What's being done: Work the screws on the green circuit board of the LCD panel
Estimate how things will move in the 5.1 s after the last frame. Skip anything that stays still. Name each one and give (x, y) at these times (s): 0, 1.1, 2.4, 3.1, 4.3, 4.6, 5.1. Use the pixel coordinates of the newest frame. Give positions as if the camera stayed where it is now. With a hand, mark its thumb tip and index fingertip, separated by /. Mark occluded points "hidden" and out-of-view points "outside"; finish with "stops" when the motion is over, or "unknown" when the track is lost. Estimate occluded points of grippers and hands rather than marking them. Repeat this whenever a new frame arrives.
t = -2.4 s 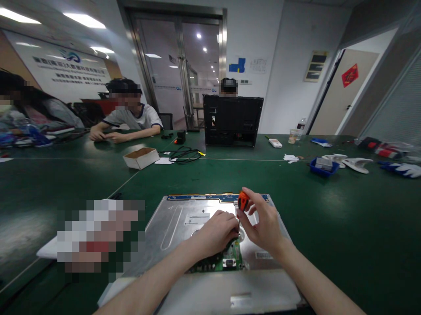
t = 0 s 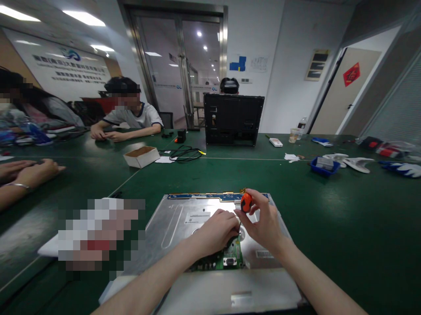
orange and black screwdriver: (245, 207) (246, 207) (248, 206) (273, 215) (267, 226) (249, 215) (252, 216)
left hand: (236, 232)/(239, 233) (235, 232)/(240, 233) (201, 210)/(202, 214) (236, 254)/(237, 256) (235, 291)/(236, 290) (245, 299)/(248, 285) outside/(247, 281)
right hand: (239, 210)/(245, 192) (241, 209)/(247, 191) (242, 207)/(248, 190) (267, 211)/(278, 190) (260, 223)/(268, 202) (243, 210)/(246, 196) (247, 210)/(252, 194)

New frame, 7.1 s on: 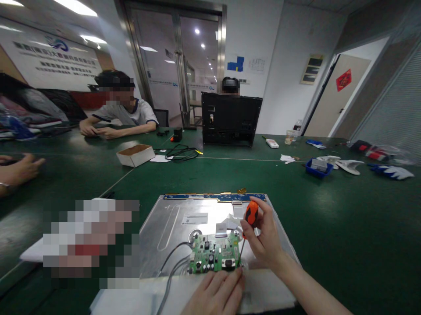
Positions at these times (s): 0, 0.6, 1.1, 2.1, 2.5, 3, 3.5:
orange and black screwdriver: (249, 222) (248, 224) (247, 233) (248, 234) (248, 234) (249, 234) (250, 237)
left hand: (245, 302)/(243, 281) outside/(243, 283) outside/(242, 281) (248, 309)/(242, 278) (239, 298)/(241, 277) stops
right hand: (243, 221)/(248, 201) (244, 223)/(247, 203) (243, 235)/(246, 213) (243, 235)/(246, 216) (244, 238)/(247, 216) (245, 239)/(248, 217) (245, 238)/(250, 219)

